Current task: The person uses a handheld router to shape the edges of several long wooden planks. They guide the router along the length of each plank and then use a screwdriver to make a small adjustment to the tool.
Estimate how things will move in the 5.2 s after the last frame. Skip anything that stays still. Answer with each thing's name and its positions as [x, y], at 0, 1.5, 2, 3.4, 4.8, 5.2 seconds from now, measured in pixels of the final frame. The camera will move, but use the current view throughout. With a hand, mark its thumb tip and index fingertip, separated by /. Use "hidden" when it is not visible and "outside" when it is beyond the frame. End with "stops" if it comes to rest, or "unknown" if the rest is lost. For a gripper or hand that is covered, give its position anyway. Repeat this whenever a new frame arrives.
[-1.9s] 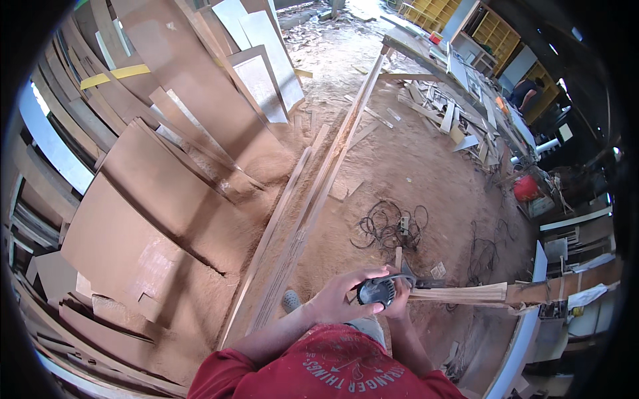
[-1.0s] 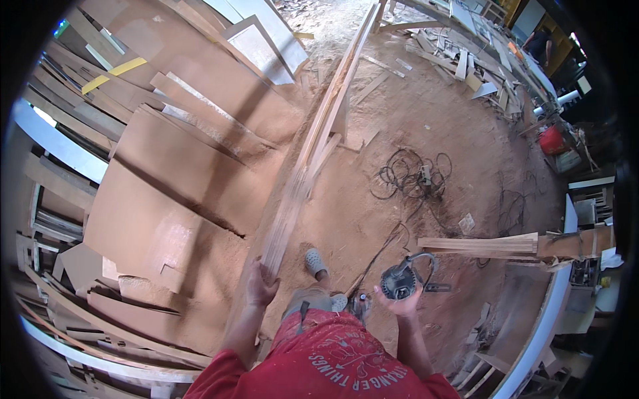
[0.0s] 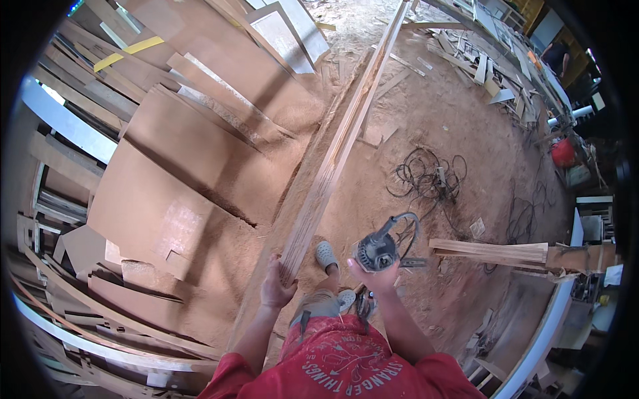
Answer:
black handheld trim router: [377, 253] [330, 170] [343, 135] [333, 158] [314, 183] [313, 185]
bundle of long thin wooden planks: [330, 168] [309, 220] [317, 205] [311, 219] [300, 238] [300, 237]
right hand: [349, 261]/[362, 244] [307, 176]/[326, 173] [320, 143]/[340, 144] [311, 167]/[328, 166] [294, 194]/[315, 191] [298, 192]/[318, 185]

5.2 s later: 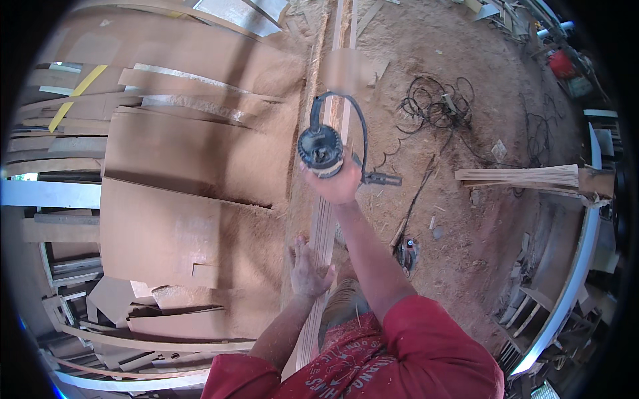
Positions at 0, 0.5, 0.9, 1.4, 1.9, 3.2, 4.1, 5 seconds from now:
black handheld trim router: [321, 152] [333, 91] [325, 125] [310, 196] [319, 140] [307, 232] [322, 178] [325, 157]
bundle of long thin wooden planks: [324, 214] [329, 196] [327, 207] [319, 235] [322, 228] [313, 272] [321, 255] [321, 249]
left hand: [330, 267]/[303, 239] [331, 267]/[304, 240] [329, 264]/[302, 238] [324, 263]/[295, 241] [324, 260]/[297, 238] [321, 314]/[297, 294] stops
right hand: [306, 165]/[327, 149] [312, 106]/[338, 96] [305, 146]/[329, 135] [297, 210]/[319, 193] [302, 160]/[327, 150] [293, 250]/[315, 237] [298, 201]/[322, 188] [300, 181]/[328, 168]

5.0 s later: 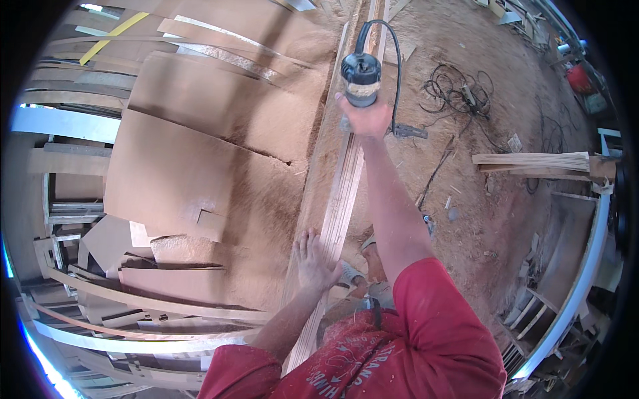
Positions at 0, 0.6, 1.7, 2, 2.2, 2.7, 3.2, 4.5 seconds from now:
black handheld trim router: [361, 81] [349, 133] [344, 140] [354, 106] [357, 86] [364, 56] [347, 121] [354, 125]
bundle of long thin wooden planks: [345, 185] [339, 202] [337, 205] [343, 189] [344, 184] [347, 173] [340, 192] [340, 201]
right hand: [337, 97]/[362, 95] [327, 146]/[350, 139] [326, 153]/[348, 144] [334, 118]/[358, 111] [337, 100]/[361, 95] [343, 70]/[365, 68] [332, 132]/[354, 120] [330, 140]/[351, 136]

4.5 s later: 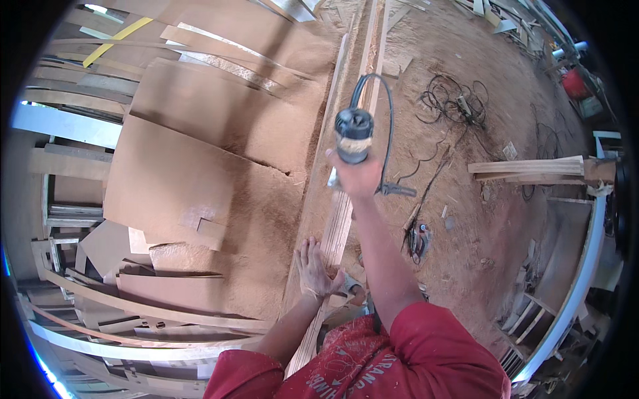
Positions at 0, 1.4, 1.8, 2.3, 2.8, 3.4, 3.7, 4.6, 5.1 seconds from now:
black handheld trim router: [353, 137] [342, 180] [347, 149] [345, 158] [344, 152] [339, 167] [341, 171] [351, 109] [330, 179]
bundle of long thin wooden planks: [339, 211] [334, 233] [338, 217] [336, 220] [336, 220] [331, 227] [333, 228] [339, 202] [331, 226]
right hand: [330, 152]/[350, 148] [320, 196]/[343, 190] [326, 163]/[349, 158] [322, 173]/[347, 167] [326, 164]/[349, 155] [320, 180]/[343, 173] [322, 183]/[346, 176] [331, 128]/[353, 124] [314, 193]/[335, 186]

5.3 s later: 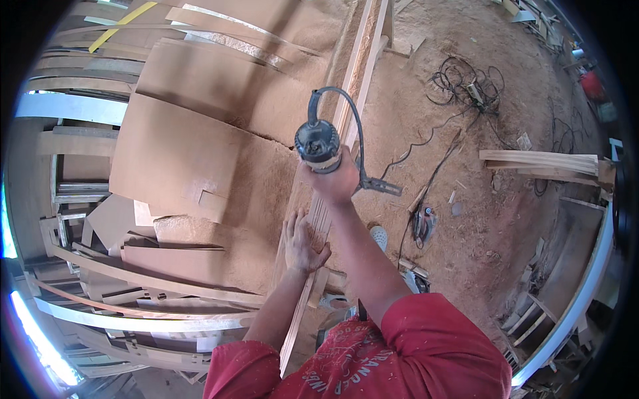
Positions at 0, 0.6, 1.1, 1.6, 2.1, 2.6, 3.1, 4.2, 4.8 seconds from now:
black handheld trim router: [318, 147] [344, 75] [335, 101] [315, 184] [313, 198] [326, 142] [317, 187] [322, 142] [310, 184]
bundle of long thin wooden planks: [321, 204] [333, 176] [331, 183] [315, 235] [311, 244] [317, 226] [313, 249] [316, 229] [313, 238]
left hand: [325, 244]/[305, 215] [326, 244]/[306, 213] [327, 238]/[306, 209] [316, 283]/[293, 259] stops
right hand: [302, 159]/[327, 148] [322, 88]/[349, 82] [313, 122]/[338, 116] [292, 204]/[318, 197] [291, 212]/[317, 205] [303, 162]/[331, 156] [293, 207]/[321, 198] [298, 164]/[328, 153] [293, 199]/[318, 191]

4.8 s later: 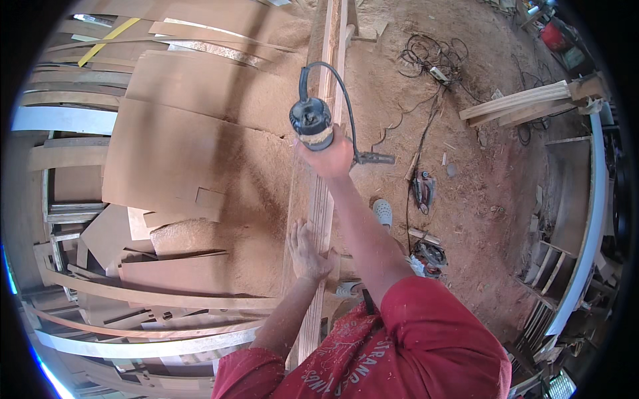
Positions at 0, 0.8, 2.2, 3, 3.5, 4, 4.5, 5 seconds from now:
black handheld trim router: [313, 125] [319, 74] [316, 73] [309, 126] [315, 81] [319, 61] [309, 134] [315, 90]
bundle of long thin wooden planks: [321, 195] [324, 174] [322, 174] [320, 191] [322, 176] [325, 169] [320, 194] [322, 181]
right hand: [298, 141]/[321, 132] [301, 94]/[326, 87] [301, 88]/[325, 80] [299, 140]/[320, 123] [301, 96]/[324, 84] [303, 80]/[326, 69] [298, 148]/[320, 132] [302, 105]/[324, 89]

